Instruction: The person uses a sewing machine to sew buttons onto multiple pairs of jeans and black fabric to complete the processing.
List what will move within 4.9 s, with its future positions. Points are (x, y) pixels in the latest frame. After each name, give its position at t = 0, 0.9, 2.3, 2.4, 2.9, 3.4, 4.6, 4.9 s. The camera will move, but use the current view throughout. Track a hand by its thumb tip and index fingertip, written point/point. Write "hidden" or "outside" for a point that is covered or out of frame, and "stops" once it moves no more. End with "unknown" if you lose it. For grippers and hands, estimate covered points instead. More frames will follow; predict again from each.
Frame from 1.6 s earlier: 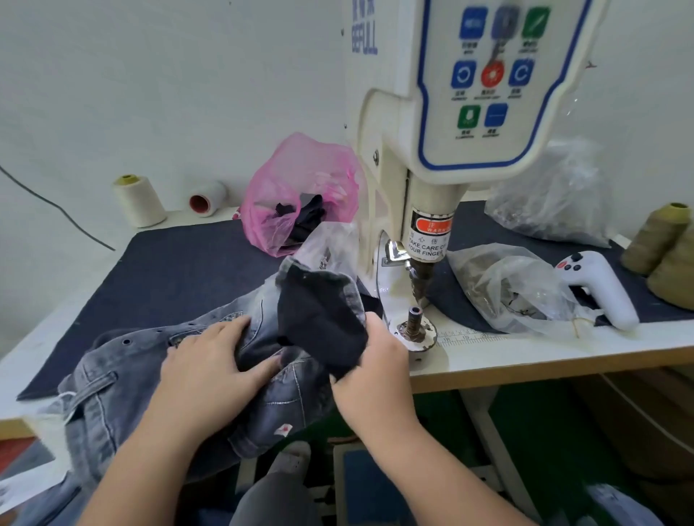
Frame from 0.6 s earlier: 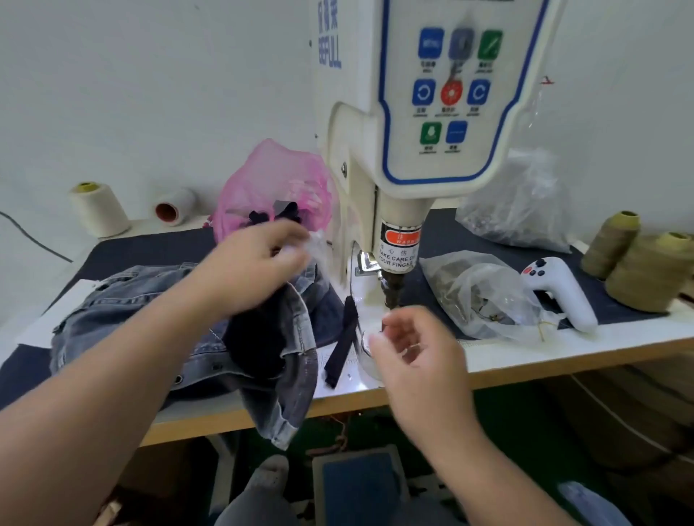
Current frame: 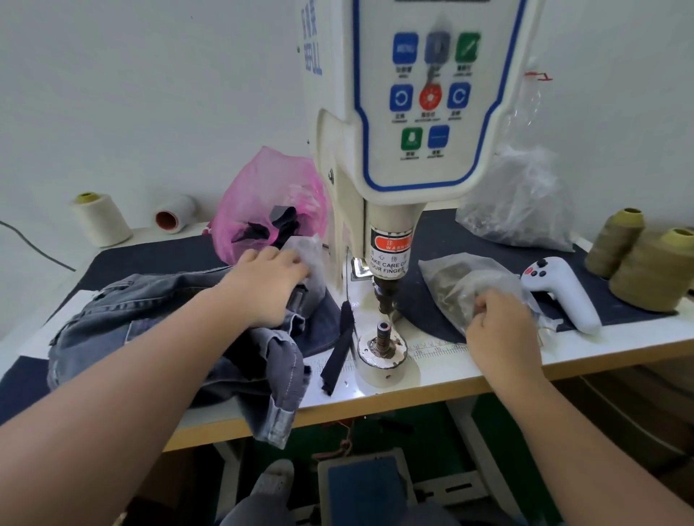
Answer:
left hand: (287, 308)/(301, 276) (288, 293)/(296, 286) (291, 286)/(294, 285) (294, 275)/(290, 278) (336, 287)/(325, 303) (367, 317)/(369, 325) (382, 318)/(388, 328) (387, 318)/(399, 311)
right hand: (488, 315)/(476, 319) (474, 312)/(469, 321) (475, 307)/(466, 321) (487, 310)/(466, 312) (473, 308)/(467, 313) (486, 302)/(480, 312) (485, 310)/(477, 313) (484, 310)/(477, 312)

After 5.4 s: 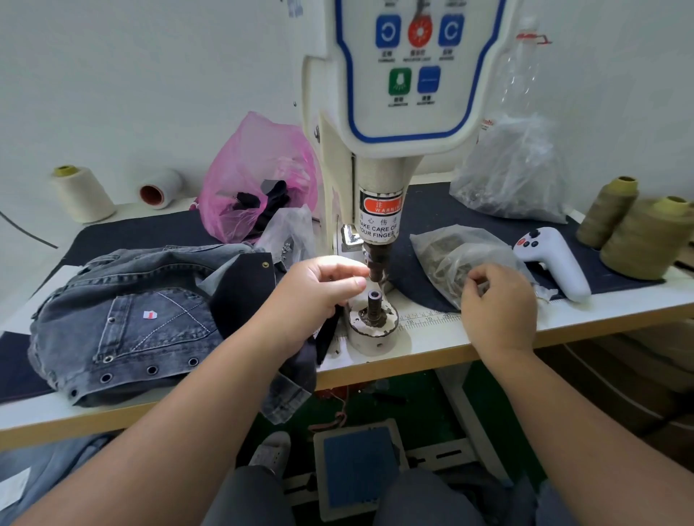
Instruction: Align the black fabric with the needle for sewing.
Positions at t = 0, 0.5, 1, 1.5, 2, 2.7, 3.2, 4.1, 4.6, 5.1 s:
gray denim shorts with black patch: (163, 322) (163, 322) (163, 322) (163, 322) (163, 322) (179, 330) (187, 340) (199, 346) (200, 326) (197, 330)
left hand: (365, 281)/(373, 274) (348, 272)/(355, 273) (355, 283)/(362, 285) (275, 244)/(285, 248) (229, 281)/(282, 244) (282, 266)/(270, 256) (313, 284)/(316, 269) (338, 315)/(311, 312) (357, 274)/(346, 277) (355, 280)/(354, 288)
right hand: (474, 279)/(467, 279) (443, 275)/(442, 271) (379, 289)/(389, 274) (373, 285)/(389, 272) (372, 285)/(395, 276) (362, 305)/(354, 299) (319, 310)/(303, 304) (365, 350)/(355, 366) (399, 291)/(386, 286) (391, 299)/(388, 286)

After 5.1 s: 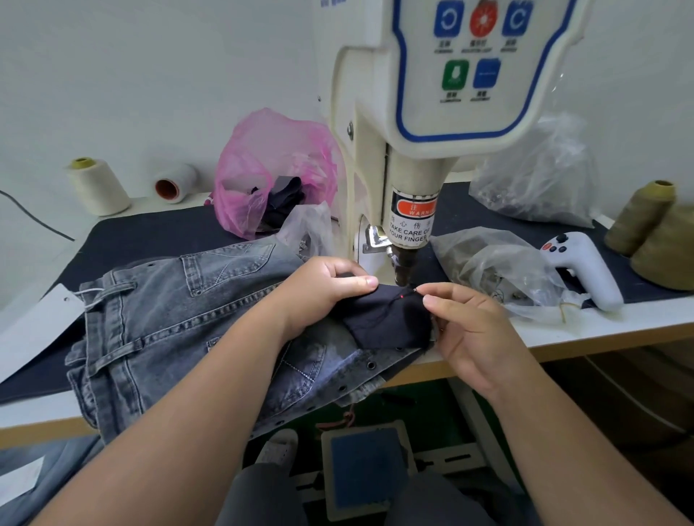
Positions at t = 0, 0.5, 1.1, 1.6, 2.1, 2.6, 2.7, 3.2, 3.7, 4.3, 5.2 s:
left hand: (377, 283)/(375, 290) (373, 281)/(371, 292) (370, 285)/(372, 286) (364, 282)/(364, 289) (364, 279)/(367, 284) (364, 278)/(370, 286) (362, 277)/(368, 285) (361, 277)/(365, 287) (363, 283)/(366, 289) (363, 285)/(367, 289) (355, 282)/(363, 289)
right hand: (416, 305)/(413, 290) (420, 301)/(426, 297) (420, 310)/(431, 298) (418, 307)/(435, 299) (425, 309)/(439, 299) (427, 309)/(445, 302) (428, 309)/(444, 301) (426, 308)/(444, 303) (426, 313)/(448, 307) (428, 314)/(449, 308) (421, 309)/(444, 307)

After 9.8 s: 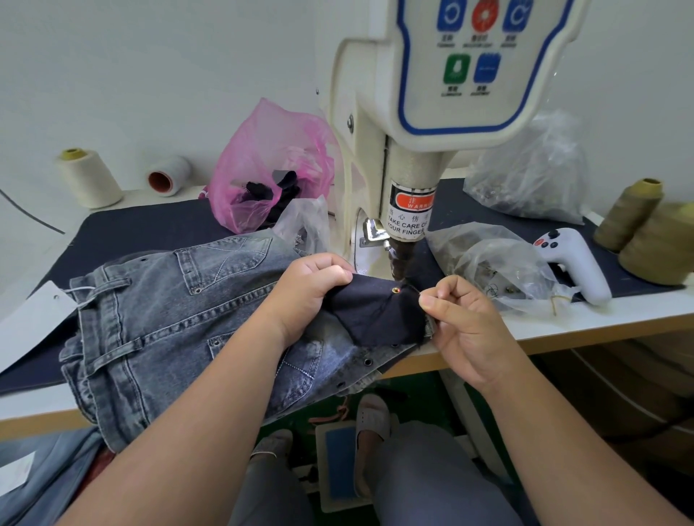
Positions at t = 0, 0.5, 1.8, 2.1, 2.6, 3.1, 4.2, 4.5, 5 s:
gray denim shorts with black patch: (213, 326) (213, 328) (203, 336) (200, 332) (205, 322) (184, 344) (199, 286) (203, 288) (209, 303)
left hand: (351, 277)/(360, 283) (354, 271)/(361, 276) (293, 292)/(339, 299) (346, 331)/(352, 293) (237, 243)/(251, 248) (313, 338)/(318, 314) (159, 197)/(165, 216) (248, 222)/(232, 223) (277, 288)/(256, 223)
right hand: (422, 300)/(442, 298) (415, 300)/(436, 297) (359, 318)/(343, 312) (349, 293)/(329, 288) (310, 331)/(309, 337) (344, 284)/(310, 296) (294, 327)/(328, 249) (289, 309)/(294, 307) (299, 268)/(282, 277)

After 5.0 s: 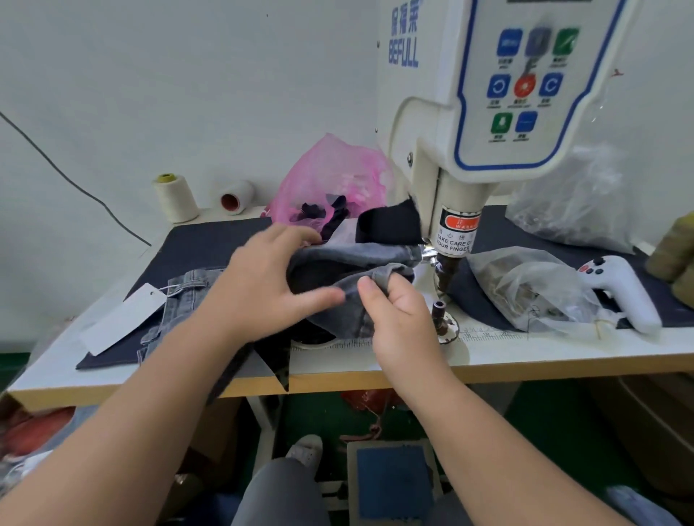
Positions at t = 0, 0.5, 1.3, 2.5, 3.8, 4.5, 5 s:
gray denim shorts with black patch: (287, 298) (274, 285) (248, 297) (241, 276) (226, 290) stops
left hand: (339, 290)/(323, 237) (290, 259)/(308, 246) (285, 253)/(268, 268) (206, 226)/(201, 221) (344, 286)/(358, 282) (387, 338)/(399, 335) (414, 310)/(409, 326)
right hand: (359, 275)/(343, 282) (319, 316)/(346, 262) (327, 285)/(321, 280) (344, 303)/(335, 306) (396, 349)/(396, 332) (409, 334)/(409, 313) (425, 353)/(426, 334)

